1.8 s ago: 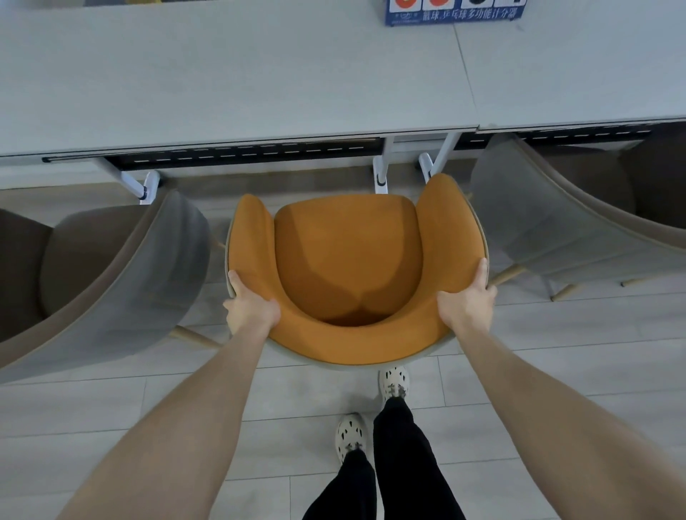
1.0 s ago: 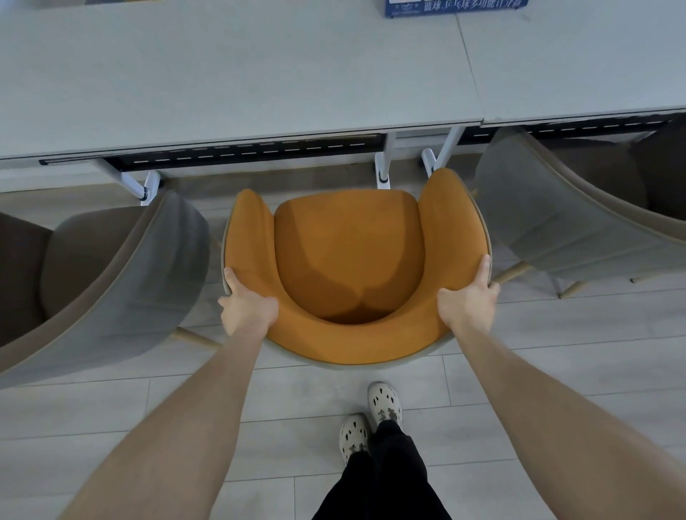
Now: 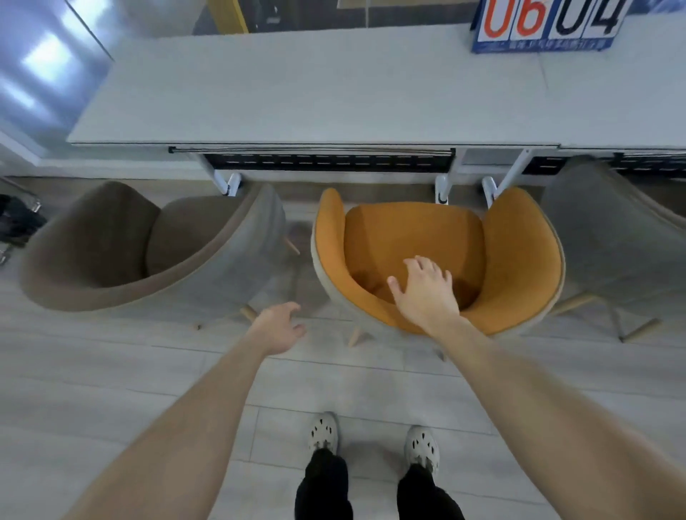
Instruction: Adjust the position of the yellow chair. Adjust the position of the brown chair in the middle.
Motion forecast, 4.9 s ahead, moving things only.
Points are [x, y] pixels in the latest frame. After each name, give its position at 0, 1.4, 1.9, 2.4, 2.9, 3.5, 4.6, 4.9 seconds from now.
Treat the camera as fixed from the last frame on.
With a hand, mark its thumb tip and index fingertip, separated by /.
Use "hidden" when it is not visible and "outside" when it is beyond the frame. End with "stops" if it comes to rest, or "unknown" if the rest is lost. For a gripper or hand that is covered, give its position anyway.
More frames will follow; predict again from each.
yellow armchair: [431, 263] [431, 263] [431, 263] [431, 263] [431, 263] [418, 268] stops
brown armchair: [166, 252] [207, 259] [214, 261] [199, 256] [177, 258] stops
left hand: [307, 325]/[297, 303] [102, 325]/[121, 296] [109, 329]/[125, 300] [121, 316]/[144, 284] [276, 304]/[279, 270] [389, 343]/[391, 303] [391, 348]/[383, 302] [414, 346]/[407, 317]
right hand: [393, 276]/[407, 264] [199, 270]/[238, 244] [209, 273]/[246, 249] [228, 286]/[255, 281] [393, 292]/[407, 288] [462, 354]/[467, 310] [485, 351]/[472, 311] [533, 354]/[526, 317]

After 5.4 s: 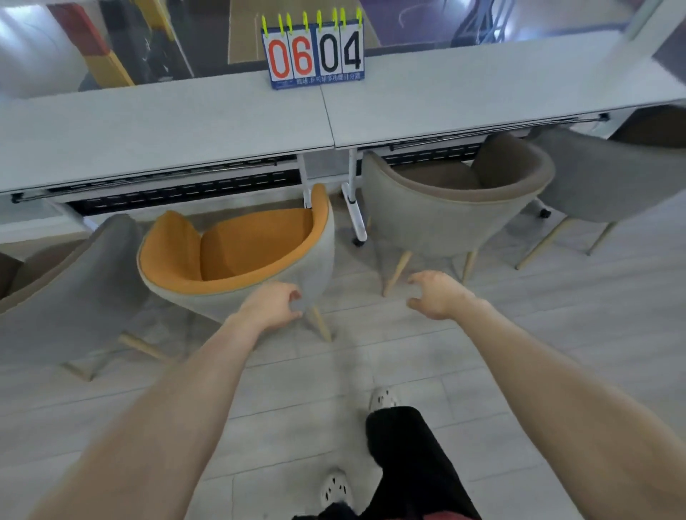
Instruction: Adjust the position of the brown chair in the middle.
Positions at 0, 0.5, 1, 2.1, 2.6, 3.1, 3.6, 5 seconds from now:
brown armchair: [452, 195] [452, 195] [443, 195] [446, 228] [444, 234] [438, 228] [436, 228] [434, 236]
left hand: [302, 314]/[298, 297] [439, 250]/[428, 237] [462, 230]/[452, 195] [465, 264]/[465, 246] [458, 269]/[455, 247] [448, 261]/[447, 241] [447, 258]/[447, 240] [454, 264]/[450, 246]
right hand: [409, 298]/[414, 284] [523, 239]/[521, 226] [518, 215]/[513, 183] [527, 253]/[516, 235] [526, 263]/[514, 238] [515, 254]/[505, 232] [515, 252]/[507, 232] [519, 256]/[509, 237]

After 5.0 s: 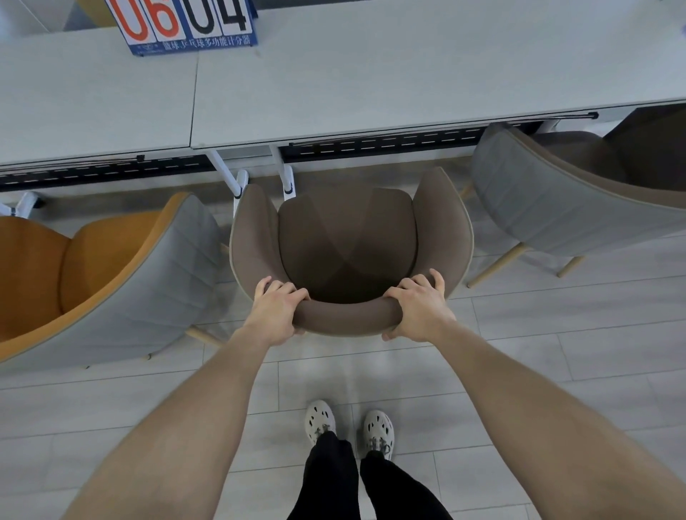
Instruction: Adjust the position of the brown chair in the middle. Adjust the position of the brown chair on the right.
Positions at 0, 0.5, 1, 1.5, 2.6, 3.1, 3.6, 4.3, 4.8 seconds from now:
brown armchair: [349, 255] [347, 254] [312, 263] stops
brown armchair: [581, 184] [581, 184] [581, 184] [581, 184] [588, 193] [601, 210] [615, 239] [606, 228] [609, 227]
left hand: [304, 332]/[307, 305] [345, 324]/[329, 300] [503, 249]/[485, 244] [626, 185]/[573, 182] [582, 196]/[536, 173] [592, 225]/[545, 198] [600, 259]/[554, 231] [581, 253]/[538, 225] [577, 249]/[534, 221]
right hand: [380, 337]/[384, 300] [407, 322]/[402, 287] [608, 300]/[608, 280] outside outside outside outside outside outside

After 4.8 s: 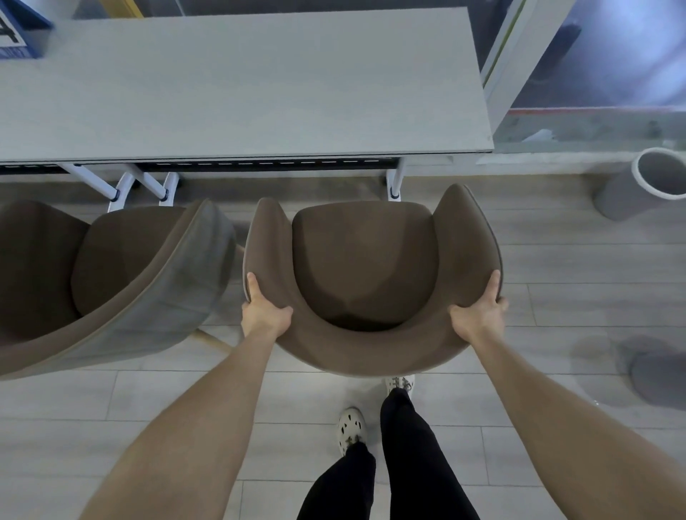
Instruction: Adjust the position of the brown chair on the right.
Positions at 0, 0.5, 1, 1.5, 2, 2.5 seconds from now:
left hand: [290, 306]/[246, 273] [286, 310]/[244, 275] [285, 308]/[243, 275] [281, 300]/[243, 274] [181, 321]/[183, 299] [122, 332]/[133, 286]
right hand: [457, 307]/[500, 271] [451, 312]/[497, 276] [450, 315]/[498, 277] [438, 308]/[475, 278] [262, 308]/[293, 287] [261, 328]/[285, 289]

